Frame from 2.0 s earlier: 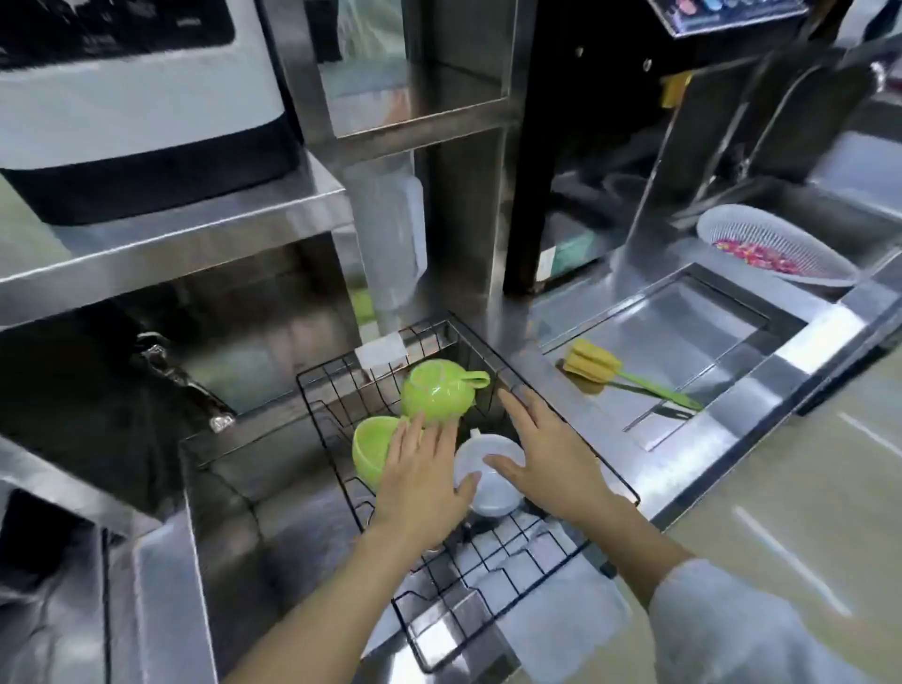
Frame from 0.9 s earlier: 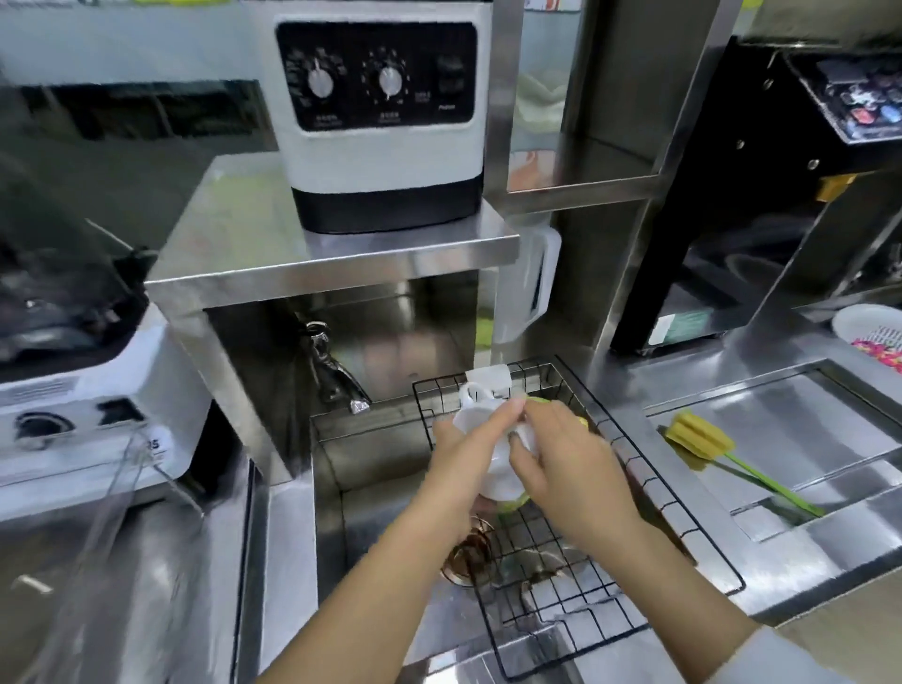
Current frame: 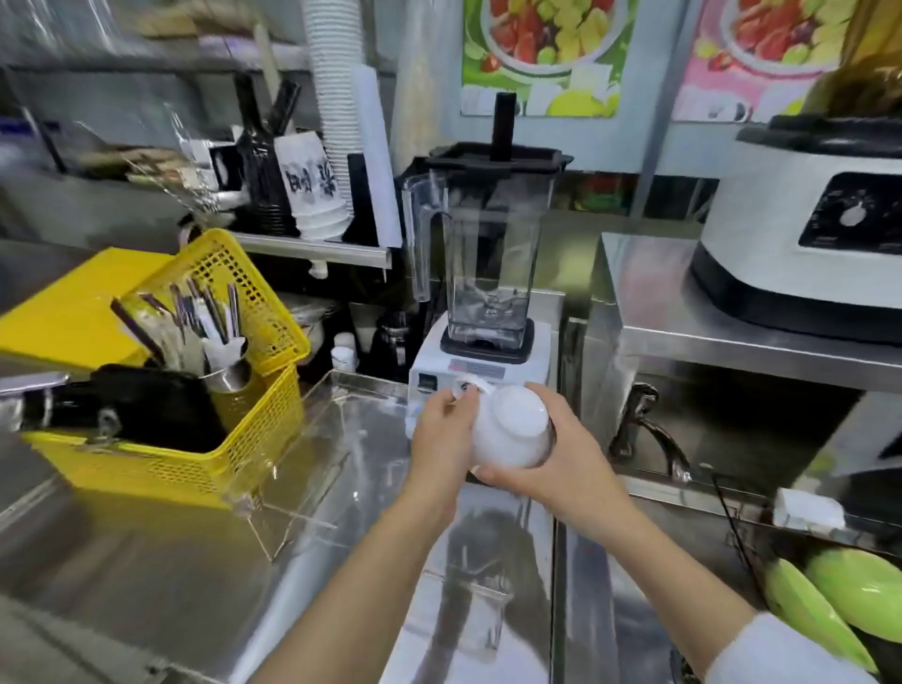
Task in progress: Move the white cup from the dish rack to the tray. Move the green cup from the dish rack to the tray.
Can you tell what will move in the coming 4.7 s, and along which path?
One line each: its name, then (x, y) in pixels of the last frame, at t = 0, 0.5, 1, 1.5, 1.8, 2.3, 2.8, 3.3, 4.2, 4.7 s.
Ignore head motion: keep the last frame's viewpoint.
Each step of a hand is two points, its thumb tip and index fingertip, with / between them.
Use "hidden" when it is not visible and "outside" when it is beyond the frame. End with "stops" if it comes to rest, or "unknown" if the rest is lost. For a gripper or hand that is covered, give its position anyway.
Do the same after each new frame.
plain white cup: (510, 427) (493, 445) stops
large green cup: (815, 615) (815, 615) (815, 615) (815, 615) (815, 615) (829, 624) (866, 540) (721, 434) (325, 447) (329, 475)
left hand: (472, 385)/(482, 394) (453, 416)/(452, 398) (488, 411)/(467, 381) (796, 499)/(761, 464) (832, 563)/(796, 527) (802, 589)/(782, 563) (792, 544)/(806, 525) (717, 394)/(705, 397) (308, 393)/(316, 395) (331, 407)/(342, 426)
right hand: (474, 470)/(510, 390) (476, 480)/(484, 404) (511, 456)/(535, 374) (764, 514)/(779, 464) (883, 598)/(892, 618) (840, 645)/(829, 656) outside/(849, 505) (673, 468)/(732, 365) (291, 500)/(318, 400) (279, 503)/(327, 439)

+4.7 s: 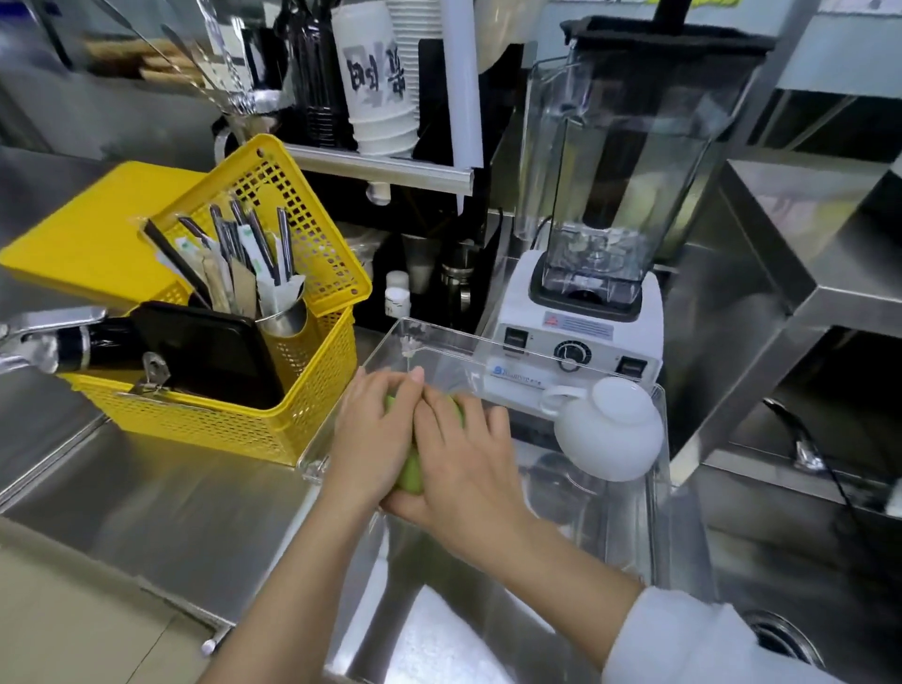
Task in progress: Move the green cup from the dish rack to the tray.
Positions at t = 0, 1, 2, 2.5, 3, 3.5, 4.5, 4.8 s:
large green cup: outside outside outside outside (840, 449) (563, 491) (559, 495) (542, 492)
left hand: (420, 369)/(427, 390) outside outside outside (865, 359)/(856, 365) (602, 436)/(548, 407) (557, 444)/(528, 407) (550, 446)/(536, 421)
right hand: (371, 486)/(414, 407) outside outside outside (804, 556)/outside (534, 601)/(602, 413) (546, 576)/(587, 431) (543, 567)/(589, 442)

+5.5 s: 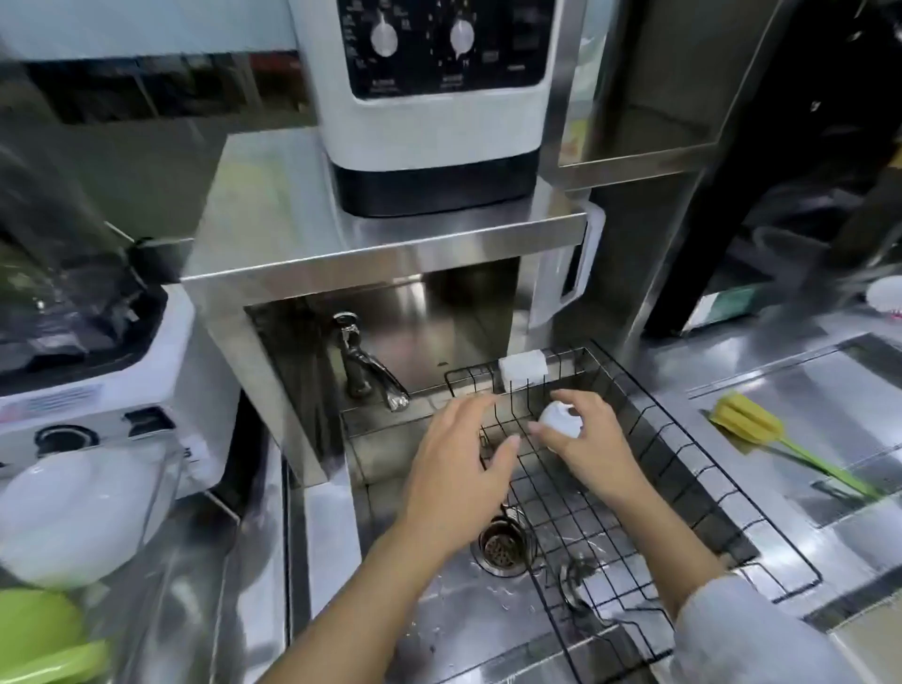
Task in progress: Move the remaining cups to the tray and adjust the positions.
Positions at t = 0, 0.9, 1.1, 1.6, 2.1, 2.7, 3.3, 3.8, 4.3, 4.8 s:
plain white cup: (73, 515) (73, 515) (73, 515) (73, 515) (73, 515) (73, 515) (73, 515) (73, 515) (40, 521) outside
small white cup with logo: (561, 420) (574, 411) (561, 384) outside outside outside outside outside stops
left hand: (514, 424)/(499, 380) (575, 409)/(552, 405) (566, 380)/(529, 368) (12, 414)/(7, 366) outside outside outside outside (63, 598)/(114, 451) outside
right hand: (524, 427)/(543, 397) (564, 441)/(566, 407) (542, 424)/(556, 365) outside/(78, 327) outside outside outside (22, 511)/(42, 425) (20, 609)/(42, 446) outside

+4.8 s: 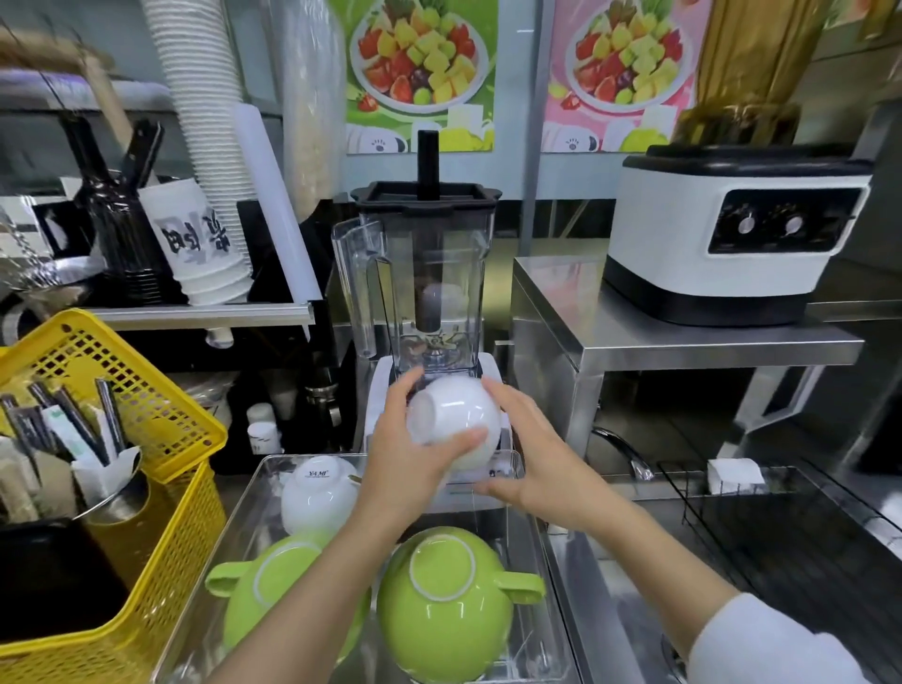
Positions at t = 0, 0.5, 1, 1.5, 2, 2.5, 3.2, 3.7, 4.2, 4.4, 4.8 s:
plain white cup: (454, 422) (468, 433) (448, 484) (453, 493) (456, 493) (465, 494) (449, 504) stops
large green cup: (444, 604) (444, 604) (444, 604) (444, 604) (444, 604) (444, 604) (444, 604) (451, 615) (433, 629) stops
small white cup with logo: (321, 495) (321, 495) (321, 495) (321, 495) (321, 495) (321, 495) (321, 495) (321, 495) (318, 501) (316, 502) (297, 509)
left hand: (492, 430)/(437, 365) (470, 453)/(444, 386) (489, 471)/(457, 440) (493, 480)/(461, 458) (494, 497)/(466, 460) (502, 493)/(461, 465) (476, 602)/(455, 488) (453, 667)/(453, 520) (320, 489)/(293, 442) (336, 506)/(306, 463) (308, 485)/(288, 454)
right hand: (472, 481)/(478, 376) (485, 477)/(466, 428) (478, 475)/(467, 463) (485, 477)/(495, 494) (495, 478)/(501, 492) (515, 479)/(508, 479) (502, 484)/(504, 457) (511, 608)/(521, 598) (415, 476)/(412, 480) (388, 470)/(405, 494) (347, 480)/(361, 465)

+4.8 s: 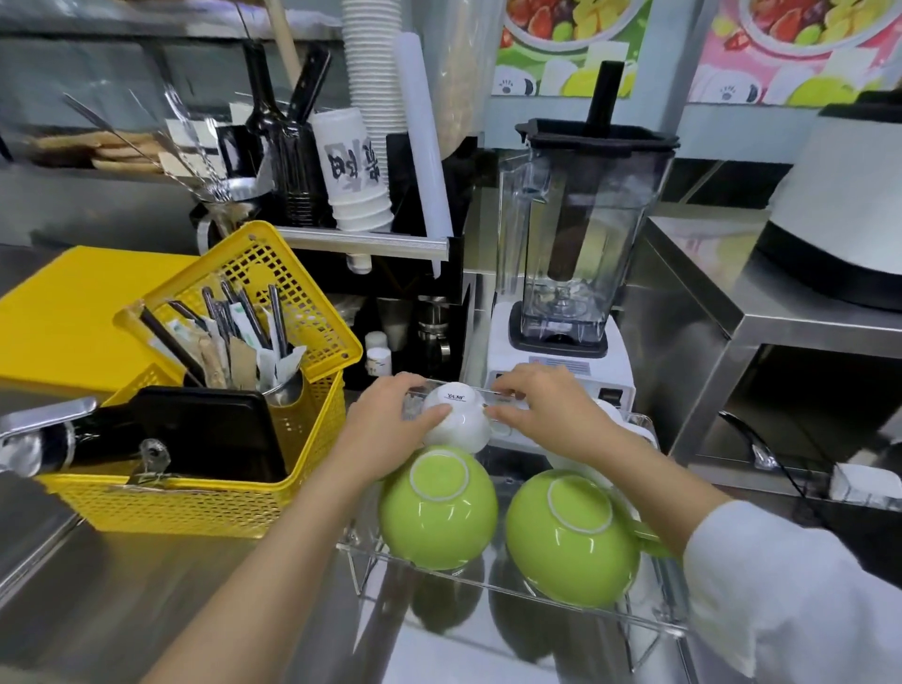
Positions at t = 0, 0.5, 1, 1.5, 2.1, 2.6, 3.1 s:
large green cup: (437, 508) (451, 506) (457, 465) (412, 423) (414, 491) (425, 501) (415, 500)
left hand: (449, 403)/(427, 373) (472, 557)/(437, 436) (483, 540)/(438, 405) (399, 430)/(387, 378) (417, 464)/(443, 429) (440, 463)/(451, 439) (429, 432)/(436, 410)
right hand: (483, 404)/(492, 395) (430, 526)/(440, 494) (441, 474)/(443, 423) (463, 382)/(467, 333) (463, 474)/(475, 469) (472, 480)/(484, 472) (453, 504)/(470, 489)

